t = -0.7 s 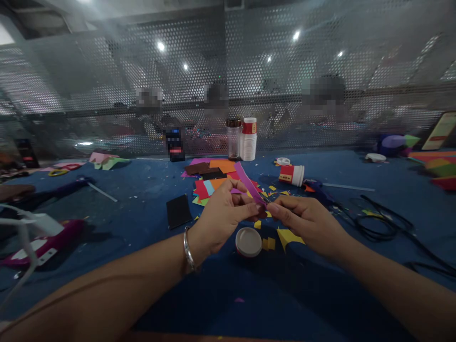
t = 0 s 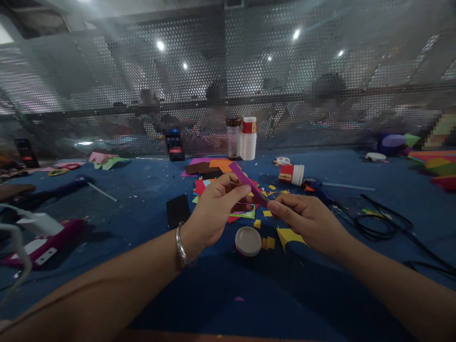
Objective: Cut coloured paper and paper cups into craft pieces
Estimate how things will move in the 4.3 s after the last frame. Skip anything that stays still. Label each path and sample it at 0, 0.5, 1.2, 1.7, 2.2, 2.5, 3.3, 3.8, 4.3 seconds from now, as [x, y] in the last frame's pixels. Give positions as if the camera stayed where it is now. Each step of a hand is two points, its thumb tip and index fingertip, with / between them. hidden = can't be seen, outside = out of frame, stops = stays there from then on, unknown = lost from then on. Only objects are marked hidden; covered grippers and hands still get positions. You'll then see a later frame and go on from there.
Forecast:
purple paper strip: [247, 181] [247, 184] [244, 189] [243, 193] [243, 192] [245, 191] [247, 192] [249, 199] [245, 178]
dark-handled scissors: [268, 200] [271, 201] [272, 200] [271, 200] [271, 200] [272, 198] [276, 201] [278, 197] [272, 197]
left hand: [253, 186]/[250, 186] [253, 186]/[250, 187] [260, 195]/[254, 191] [260, 198]/[242, 199] [259, 198]/[240, 197] [259, 196]/[255, 194] [262, 204]/[261, 194] [271, 215]/[264, 204] [255, 192]/[250, 188]
right hand: [266, 202]/[286, 223] [268, 202]/[284, 222] [267, 202]/[286, 223] [269, 202]/[289, 223] [268, 202]/[286, 223] [270, 195]/[284, 217] [264, 204]/[273, 215] [268, 203]/[272, 212] [268, 198]/[269, 213]

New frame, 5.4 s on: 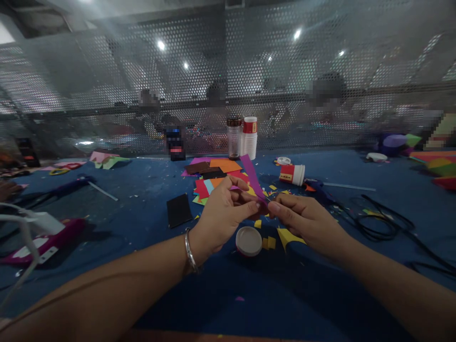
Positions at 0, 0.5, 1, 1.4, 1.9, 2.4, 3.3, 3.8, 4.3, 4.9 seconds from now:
purple paper strip: [253, 179] [250, 182] [247, 185] [247, 186] [244, 193] [245, 196] [247, 194] [246, 198] [248, 187] [270, 222]
dark-handled scissors: [270, 202] [270, 203] [270, 201] [271, 201] [271, 200] [272, 200] [273, 198] [280, 200] [280, 198] [272, 202]
left hand: [267, 204]/[246, 191] [267, 207]/[249, 188] [254, 186]/[252, 187] [256, 189]/[252, 189] [259, 197]/[250, 195] [260, 198]/[247, 197] [261, 198]/[253, 195] [264, 202]/[256, 203] [252, 187]/[249, 188] [280, 216]/[268, 218]
right hand: [267, 203]/[279, 224] [267, 205]/[282, 226] [266, 204]/[287, 225] [268, 203]/[286, 224] [267, 204]/[286, 225] [269, 204]/[288, 223] [272, 192]/[277, 209] [267, 203]/[273, 211] [266, 201]/[272, 211] [272, 196]/[276, 217]

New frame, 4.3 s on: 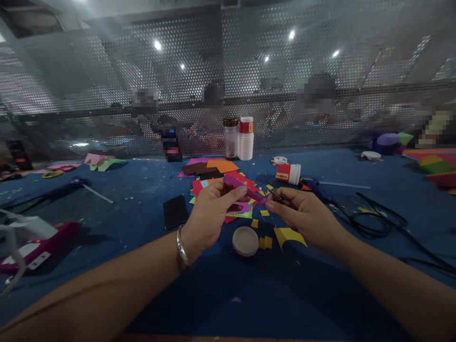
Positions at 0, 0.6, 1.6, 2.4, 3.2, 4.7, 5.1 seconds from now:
purple paper strip: [244, 187] [266, 222] [268, 228] [265, 214] [274, 222] [258, 196] [257, 201]
dark-handled scissors: [276, 198] [268, 202] [269, 205] [266, 200] hidden [276, 207] [275, 205]
left hand: [248, 187]/[245, 188] [276, 216]/[264, 217] [273, 222]/[263, 219] [269, 214]/[258, 209] [277, 220]/[266, 218] [255, 206]/[259, 203] [258, 217]/[262, 202]
right hand: [262, 201]/[269, 211] [267, 196]/[272, 217] [265, 199]/[282, 220] [266, 195]/[275, 215] [265, 199]/[275, 221] [272, 185]/[272, 206] [269, 187]/[270, 208]

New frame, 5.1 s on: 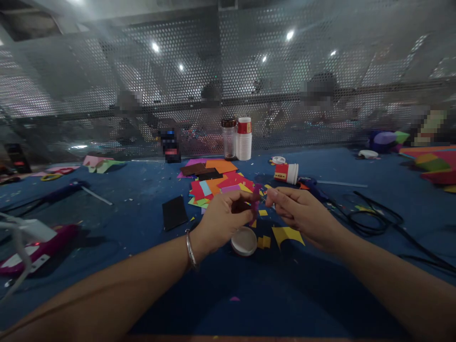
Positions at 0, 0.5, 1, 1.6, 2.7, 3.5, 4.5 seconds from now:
purple paper strip: [255, 200] [247, 189] [256, 194] [256, 194] hidden hidden [271, 235]
dark-handled scissors: [273, 204] [269, 207] [266, 209] [266, 209] [273, 214] [269, 211] [276, 206]
purple paper sheet: [231, 191] hidden hidden hidden [237, 200] stops
left hand: [257, 216]/[260, 202] [251, 206]/[252, 181] [257, 216]/[262, 189] [258, 216]/[264, 191] [232, 219]/[238, 194] [238, 189]/[235, 182] [284, 247]/[282, 227]
right hand: [266, 187]/[268, 208] [258, 198]/[267, 218] [256, 205]/[271, 224] [256, 204]/[273, 224] [263, 218]/[278, 226] [270, 217]/[277, 228] [271, 207]/[268, 202]

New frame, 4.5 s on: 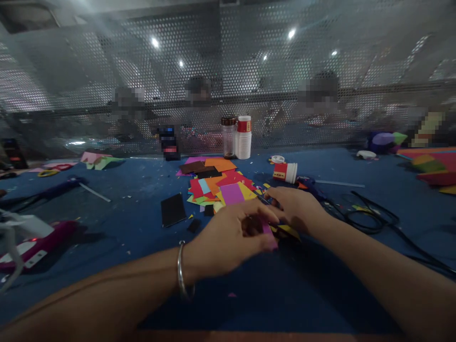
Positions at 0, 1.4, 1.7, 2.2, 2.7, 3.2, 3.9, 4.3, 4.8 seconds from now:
purple paper strip: [268, 233] [272, 267] stops
dark-handled scissors: [274, 205] [269, 226] stops
clear pen with black ends: hidden [286, 215] [309, 196] [329, 237] [313, 243] stops
left hand: [281, 245]/[280, 225] [249, 212]/[246, 216] [247, 222]/[239, 219] [301, 341]/[307, 300] [300, 341]/[309, 301] [304, 338]/[313, 302] [305, 332]/[311, 295] stops
right hand: [269, 206]/[266, 201] [258, 220]/[250, 214] [276, 191]/[272, 192] [282, 237]/[284, 241] [276, 249]/[278, 252] [277, 248]/[276, 257] stops

